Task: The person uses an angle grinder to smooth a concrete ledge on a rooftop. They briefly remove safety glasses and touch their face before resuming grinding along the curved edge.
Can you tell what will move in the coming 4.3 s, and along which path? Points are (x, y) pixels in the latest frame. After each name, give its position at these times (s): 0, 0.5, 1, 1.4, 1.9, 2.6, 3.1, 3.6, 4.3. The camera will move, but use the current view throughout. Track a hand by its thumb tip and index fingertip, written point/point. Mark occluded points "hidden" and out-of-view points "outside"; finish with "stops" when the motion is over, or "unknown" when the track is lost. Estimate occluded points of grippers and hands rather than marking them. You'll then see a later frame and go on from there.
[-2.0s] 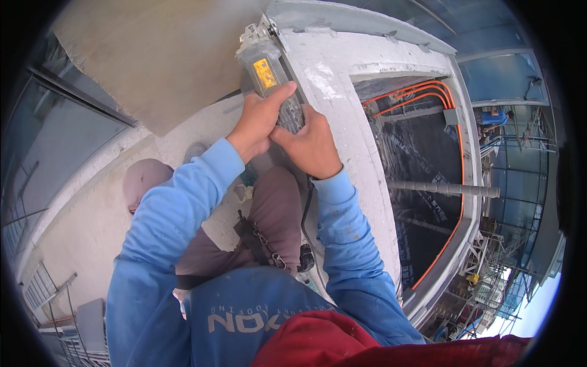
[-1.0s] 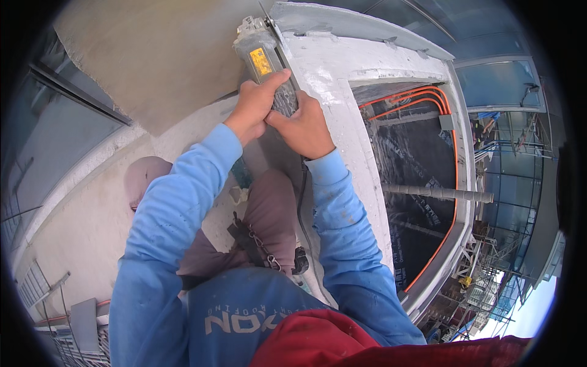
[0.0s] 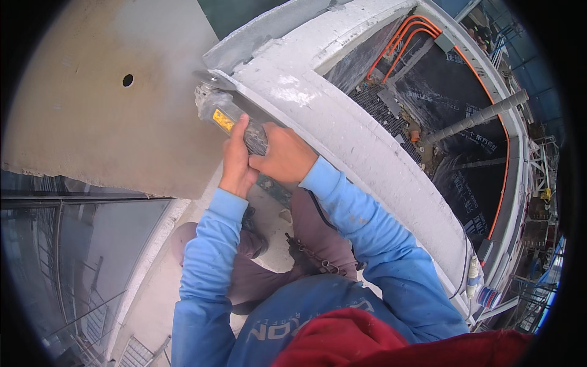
grey angle grinder with yellow label: (227, 117) (220, 112) (218, 109) (217, 108) (219, 110) (230, 119) (229, 116) (228, 114) (225, 109)
left hand: (243, 117)/(252, 121) (233, 110)/(241, 114) (231, 108)/(239, 111) (230, 108)/(238, 110) (233, 109)/(242, 112) (245, 119)/(253, 123) (246, 115)/(253, 118) (246, 112)/(252, 116) (242, 105)/(249, 110)
right hand: (256, 159)/(269, 144) (246, 151)/(258, 137) (243, 149)/(256, 133) (243, 148)/(255, 132) (245, 149)/(257, 132) (259, 163)/(271, 146) (257, 157)/(270, 144) (254, 153)/(269, 142) (250, 147)/(265, 137)

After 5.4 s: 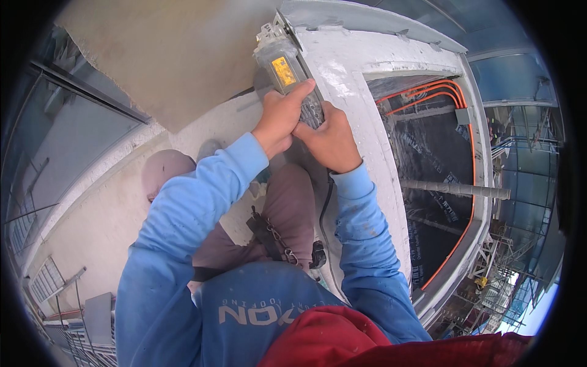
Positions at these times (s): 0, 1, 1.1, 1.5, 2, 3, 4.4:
grey angle grinder with yellow label: (288, 72) (281, 59) (281, 60) (286, 71) (282, 71) (277, 59) (279, 66)
left hand: (310, 82)/(312, 90) (301, 68)/(299, 76) (302, 69)/(300, 78) (306, 82)/(307, 89) (303, 81)/(302, 89) (295, 66)/(295, 77) (296, 72)/(296, 84)
right hand: (297, 127)/(311, 124) (286, 106)/(299, 104) (287, 107)/(300, 106) (292, 125)/(308, 120) (290, 123)/(308, 116) (281, 109)/(299, 106) (284, 117)/(301, 111)

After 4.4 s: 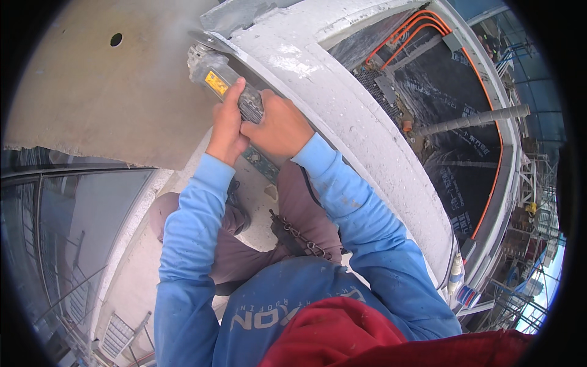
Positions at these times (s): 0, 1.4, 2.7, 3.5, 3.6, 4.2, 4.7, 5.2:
grey angle grinder with yellow label: (222, 82) (216, 78) (224, 82) (217, 76) (218, 77) (228, 90) (233, 95) (233, 95)
left hand: (240, 80)/(249, 88) (230, 77)/(239, 82) (239, 83)/(250, 90) (231, 75)/(240, 81) (232, 75)/(241, 81) (245, 90)/(255, 97) (251, 95)/(262, 103) (251, 96)/(262, 105)
right hand: (247, 126)/(264, 111) (240, 120)/(256, 105) (249, 129)/(265, 112) (240, 119)/(257, 104) (241, 120)/(258, 105) (256, 140)/(271, 113) (262, 146)/(276, 119) (263, 146)/(278, 119)

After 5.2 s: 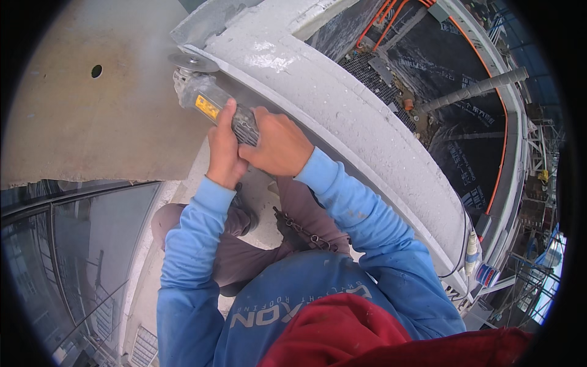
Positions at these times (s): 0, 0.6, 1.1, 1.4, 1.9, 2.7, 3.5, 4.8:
grey angle grinder with yellow label: (212, 104) (206, 96) (202, 91) (198, 88) (199, 89) (210, 99) (200, 90) (211, 102)
left hand: (230, 101)/(243, 108) (223, 92)/(233, 97) (218, 86)/(229, 92) (214, 84)/(225, 90) (215, 85)/(226, 90) (228, 96)/(239, 103) (216, 84)/(226, 89) (229, 99)/(239, 104)
right hand: (248, 148)/(260, 118) (239, 135)/(252, 114) (232, 128)/(247, 111) (227, 125)/(242, 110) (229, 128)/(245, 110) (243, 142)/(257, 117) (228, 127)/(245, 110) (245, 146)/(258, 119)

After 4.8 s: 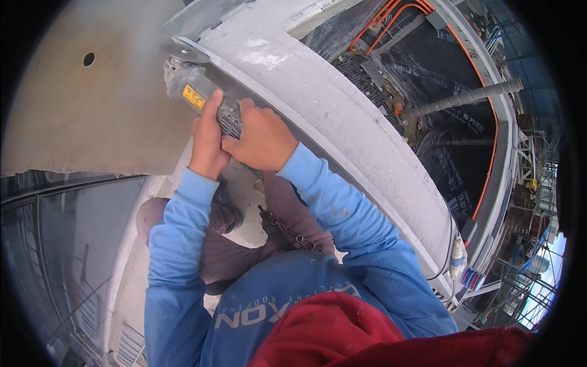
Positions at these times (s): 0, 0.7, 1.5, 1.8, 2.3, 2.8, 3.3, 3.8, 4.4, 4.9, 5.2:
grey angle grinder with yellow label: (199, 95) (194, 84) (190, 82) (190, 80) (191, 80) (197, 88) (192, 83) stops
left hand: (217, 92)/(228, 97) (212, 81)/(221, 88) (208, 76)/(215, 82) (208, 76)/(215, 82) (211, 78)/(218, 83) (216, 84)/(225, 92) (211, 78)/(219, 85) stops
right hand: (230, 141)/(245, 114) (222, 124)/(238, 106) (216, 120)/(234, 102) (215, 119)/(233, 102) (217, 122)/(235, 104) (225, 131)/(241, 109) (218, 122)/(235, 103) stops

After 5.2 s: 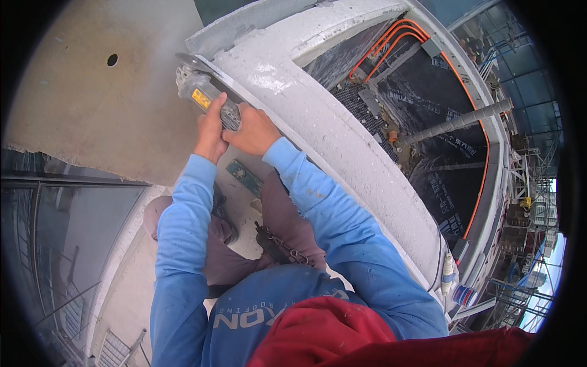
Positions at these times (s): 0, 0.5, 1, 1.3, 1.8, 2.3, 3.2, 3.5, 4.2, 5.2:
grey angle grinder with yellow label: (206, 97) (206, 97) (206, 96) (206, 96) (208, 98) (213, 106) (206, 95) (207, 96) (214, 106) (216, 111)
right hand: (227, 134)/(242, 120) (227, 133)/(242, 119) (227, 133)/(241, 119) (226, 132)/(240, 119) (230, 138)/(244, 123) (238, 146)/(251, 131) (227, 133)/(241, 114) (229, 134)/(244, 113) (238, 147)/(250, 124) (241, 153)/(254, 132)

